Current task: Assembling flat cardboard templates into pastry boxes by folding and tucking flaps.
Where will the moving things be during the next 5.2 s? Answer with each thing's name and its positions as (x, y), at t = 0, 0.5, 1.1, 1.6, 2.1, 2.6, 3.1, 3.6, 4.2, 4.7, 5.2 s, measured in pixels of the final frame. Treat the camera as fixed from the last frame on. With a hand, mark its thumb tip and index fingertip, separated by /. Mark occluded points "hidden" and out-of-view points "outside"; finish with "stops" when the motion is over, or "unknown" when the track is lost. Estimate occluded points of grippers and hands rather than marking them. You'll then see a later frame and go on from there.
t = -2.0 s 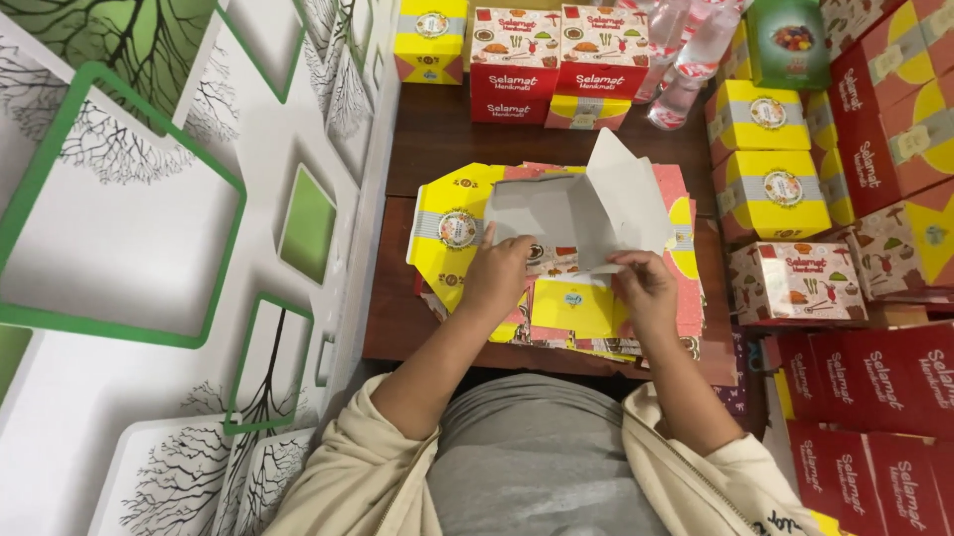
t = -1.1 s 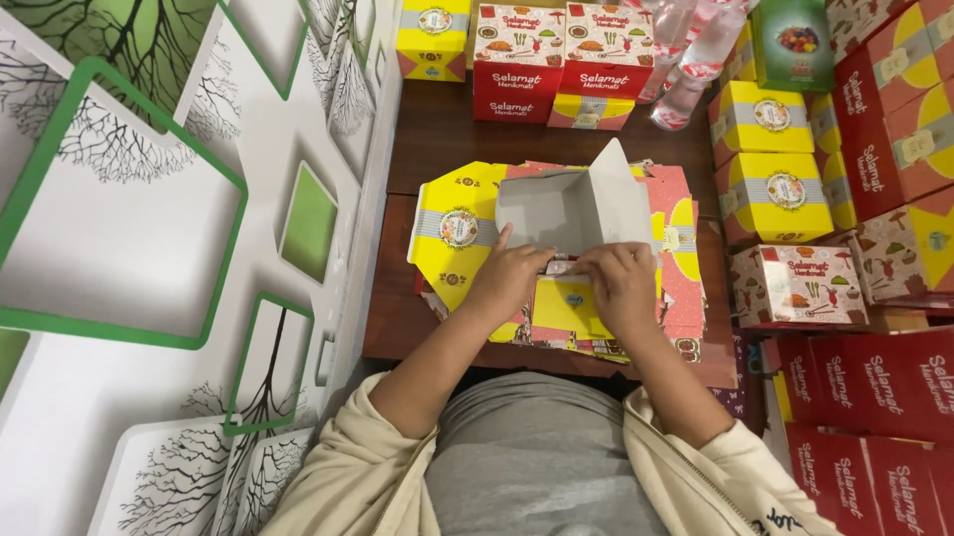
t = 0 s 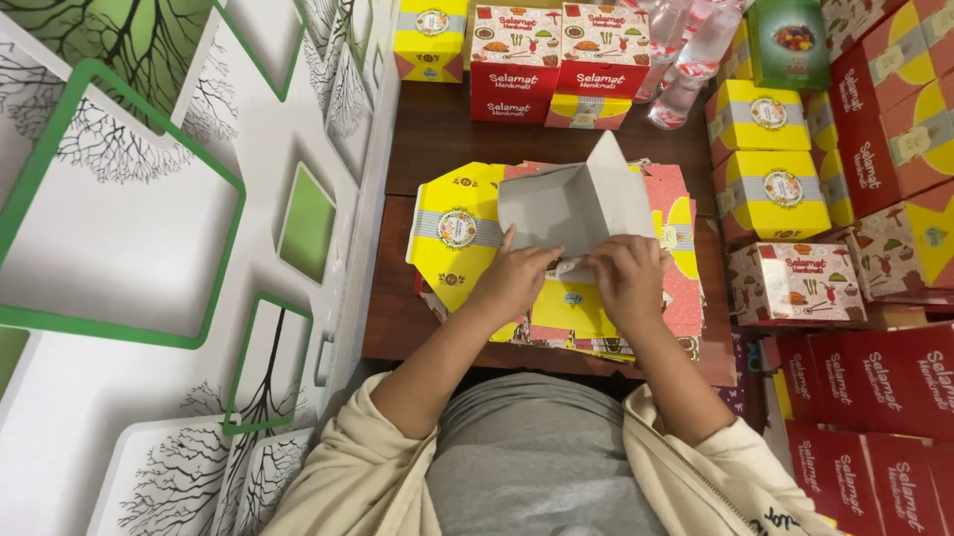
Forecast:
red and white Selamat pastry box: (569, 213) (579, 213) (580, 213) (580, 212) (570, 229) (575, 240) (572, 239) (576, 238) (576, 249) (577, 255) (571, 259)
left hand: (544, 269)/(561, 252) (545, 266)/(558, 257) (547, 270)/(561, 262) (558, 257)/(569, 231) (522, 245)/(519, 220) (540, 282)/(531, 270) (529, 253)/(527, 255) (504, 169)/(500, 184) (517, 218)/(519, 210) (516, 271)/(534, 220) (524, 283)/(529, 228)
right hand: (594, 259)/(593, 255) (597, 262)/(595, 264) (575, 269)/(573, 274) (578, 269)/(569, 264) (616, 259)/(599, 262) (623, 254)/(618, 248) (624, 253)/(623, 251) (654, 171)/(665, 172) (670, 222)/(684, 222) (628, 278)/(640, 240) (606, 297)/(616, 246)

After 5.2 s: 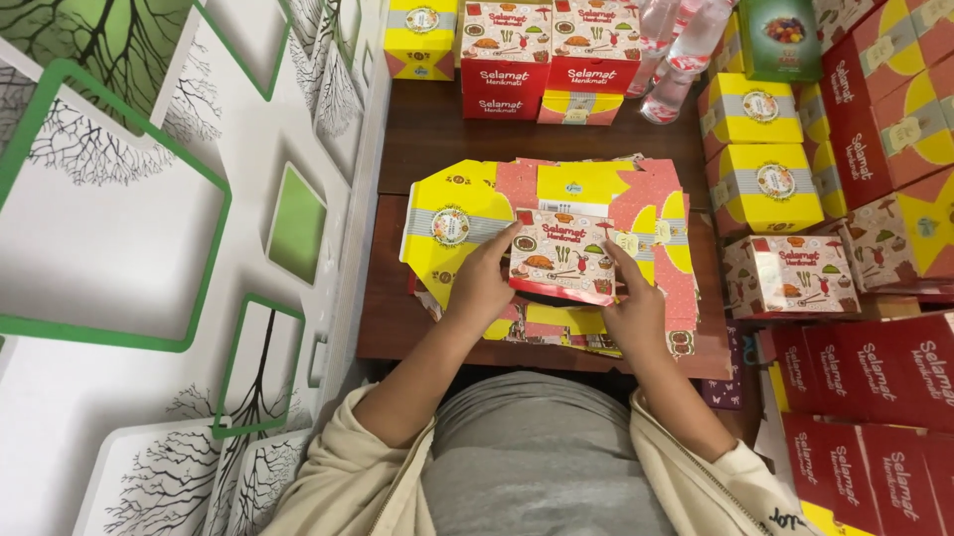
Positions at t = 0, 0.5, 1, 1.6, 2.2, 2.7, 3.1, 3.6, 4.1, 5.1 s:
red and white Selamat pastry box: (563, 255) (566, 227) (567, 228) (566, 229) (566, 230) (569, 224) (568, 76) (512, 0) (511, 14) (511, 14)
yellow and pink pastry box: (458, 225) (458, 225) (458, 225) (458, 225) (458, 225) (458, 225) (458, 225) (458, 225) (458, 225) (562, 228)
left hand: (517, 279)/(520, 224) (512, 260)/(525, 204) (532, 283)/(524, 217) (528, 275)/(532, 267) (524, 271)/(525, 266) (513, 259)/(512, 230) (509, 251)/(496, 215) (511, 248)/(494, 208) (492, 238)/(468, 196) (456, 226)/(421, 177)
right hand: (599, 291)/(608, 240) (600, 262)/(609, 207) (587, 274)/(608, 220) (605, 273)/(609, 260) (610, 275)/(610, 268) (616, 268)/(616, 265) (628, 116)/(628, 120) (558, 23)/(561, 15) (606, 145)/(605, 132) (644, 240)/(655, 232)

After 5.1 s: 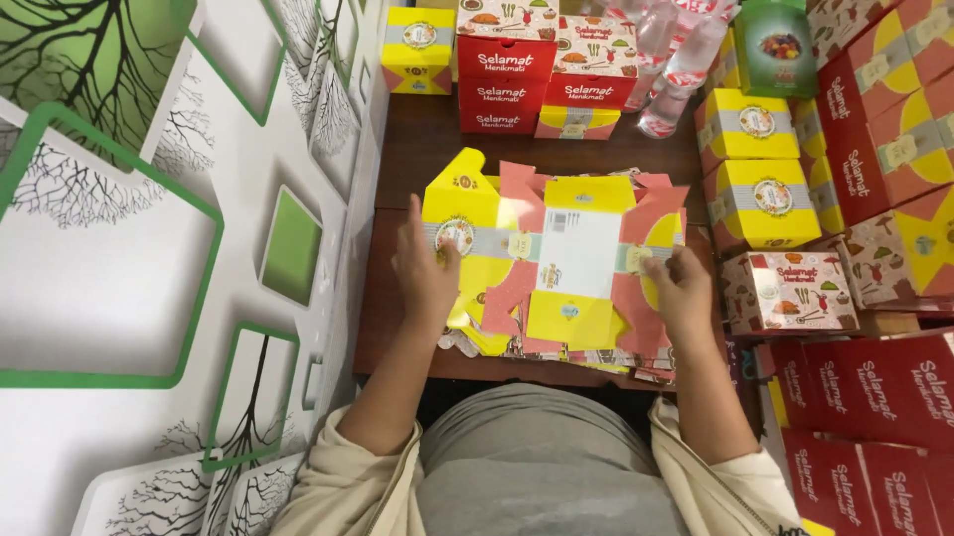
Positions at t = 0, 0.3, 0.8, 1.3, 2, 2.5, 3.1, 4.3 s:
yellow and pink pastry box: (555, 256) (599, 218) (555, 233) (545, 241) (562, 251) (563, 252) (537, 250) (533, 249)
left hand: (450, 245)/(416, 197) (424, 230)/(417, 232) (452, 238)/(418, 207) (507, 273)/(491, 243) (546, 285)/(523, 247) (539, 283)/(526, 239) (423, 255)/(415, 211) (508, 315)/(532, 277)
right hand: (638, 259)/(649, 250) (696, 255)/(705, 260) (693, 253)/(677, 238) (588, 274)/(585, 252) (572, 274)/(581, 245) (567, 252)/(583, 227) (624, 289)/(606, 280) (615, 283)/(635, 293)

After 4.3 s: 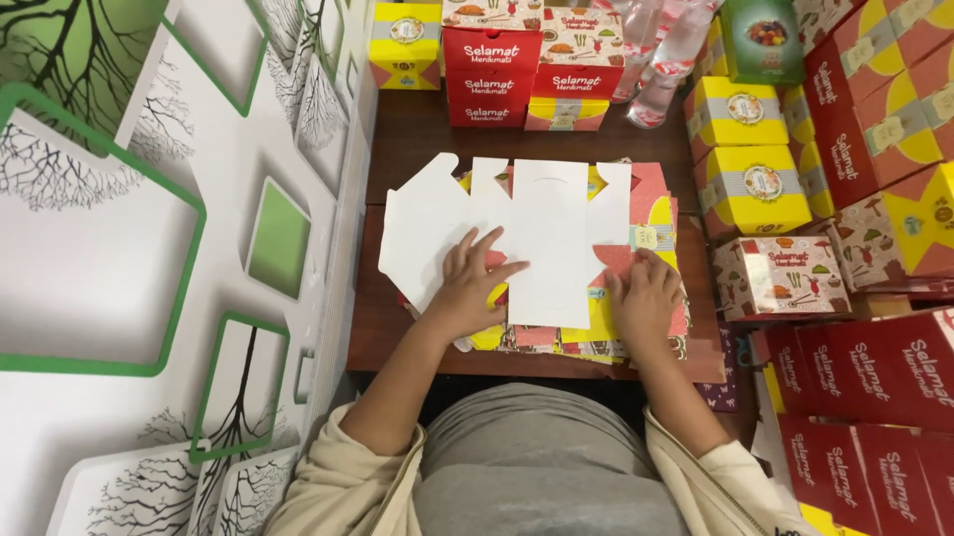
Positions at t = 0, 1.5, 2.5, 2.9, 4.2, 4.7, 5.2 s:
yellow and pink pastry box: (525, 241) (522, 229) (530, 217) (538, 216) (551, 217) (553, 217) (554, 206)
left hand: (502, 308)/(524, 269) (511, 275)/(504, 229) (532, 277)/(540, 267) (529, 271)/(533, 277) (489, 277)/(497, 275) (500, 295)/(506, 281) (498, 253)/(488, 255)
right hand: (608, 274)/(629, 283) (574, 267)/(569, 265) (566, 267)/(569, 279) (567, 280)/(566, 271) (620, 273)/(606, 267) (608, 282)/(595, 272) (595, 277)/(590, 276)

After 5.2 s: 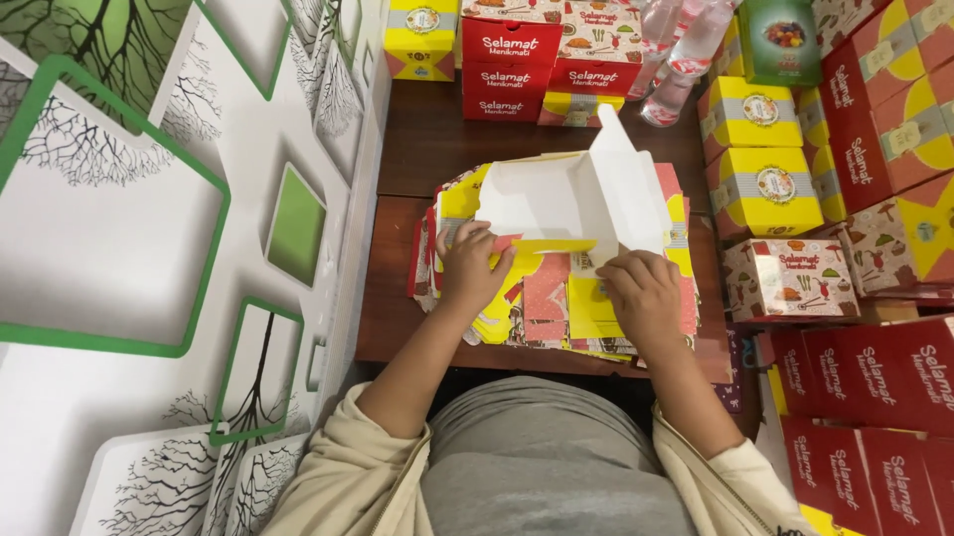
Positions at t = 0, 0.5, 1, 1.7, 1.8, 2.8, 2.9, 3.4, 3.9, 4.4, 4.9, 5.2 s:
yellow and pink pastry box: (569, 201) (574, 204) (573, 203) (574, 205) (573, 204) (554, 230) (557, 231) (556, 228) (561, 226) (567, 229) (567, 241) (563, 245)
left hand: (511, 247)/(500, 248) (515, 249)/(506, 247) (519, 249)/(513, 246) (527, 261)/(522, 258) (538, 261)/(531, 258) (513, 242)/(497, 203) (516, 245)/(503, 207) (521, 244)/(515, 234) (488, 177)/(455, 173) (488, 206)/(487, 203) (513, 262)/(511, 215) (527, 274)/(508, 219)
right hand: (608, 274)/(603, 272) (574, 257)/(570, 252) (570, 252)/(562, 253) (570, 246)/(564, 243) (567, 248)/(561, 250) (615, 263)/(599, 263) (614, 260)/(595, 260) (611, 257)/(607, 239) (638, 175)/(662, 159) (641, 210)/(657, 220) (606, 264)/(619, 224) (596, 277)/(611, 231)

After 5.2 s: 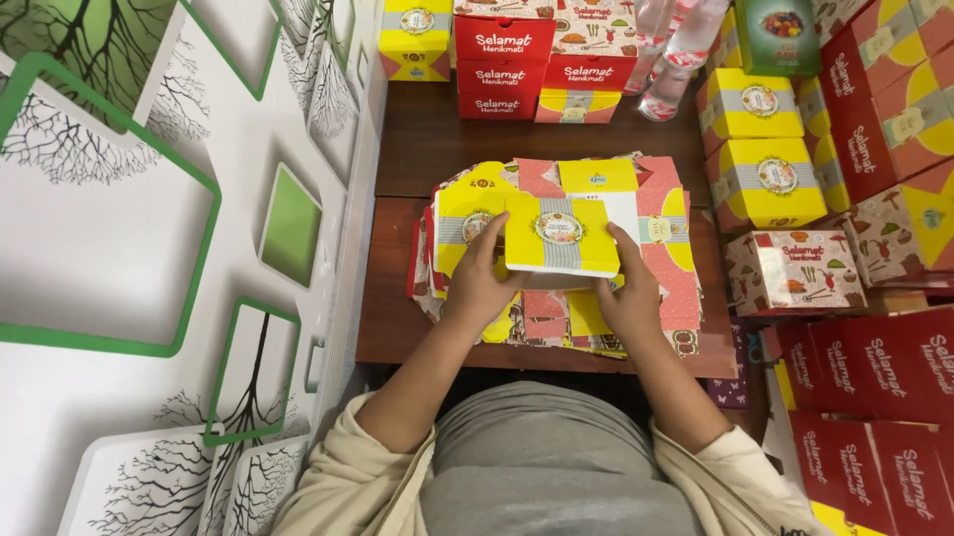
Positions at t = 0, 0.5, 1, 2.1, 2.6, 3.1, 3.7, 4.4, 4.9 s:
yellow and pink pastry box: (560, 240) (561, 240) (566, 232) (572, 214) outside (606, 5) stops
flat yellow and pink box template: (560, 307) (560, 307) (560, 307) (560, 307) (560, 307) (560, 307) (560, 307) (592, 213) (621, 184)
left hand: (525, 271)/(505, 215) (531, 298)/(501, 214) (521, 276)/(528, 266) (502, 242)/(495, 214) (514, 251)/(503, 215) (514, 251)/(502, 215) (514, 253)/(505, 220) (474, 228)/(431, 194) (457, 214)/(402, 181)
right hand: (596, 272)/(609, 225) (589, 292)/(612, 238) (611, 273)/(617, 266) (615, 261)/(617, 263) (686, 33)/(687, 34) (671, 36)/(669, 4) (639, 245)/(683, 223) (697, 231)/(717, 203) (729, 231)/(758, 216)

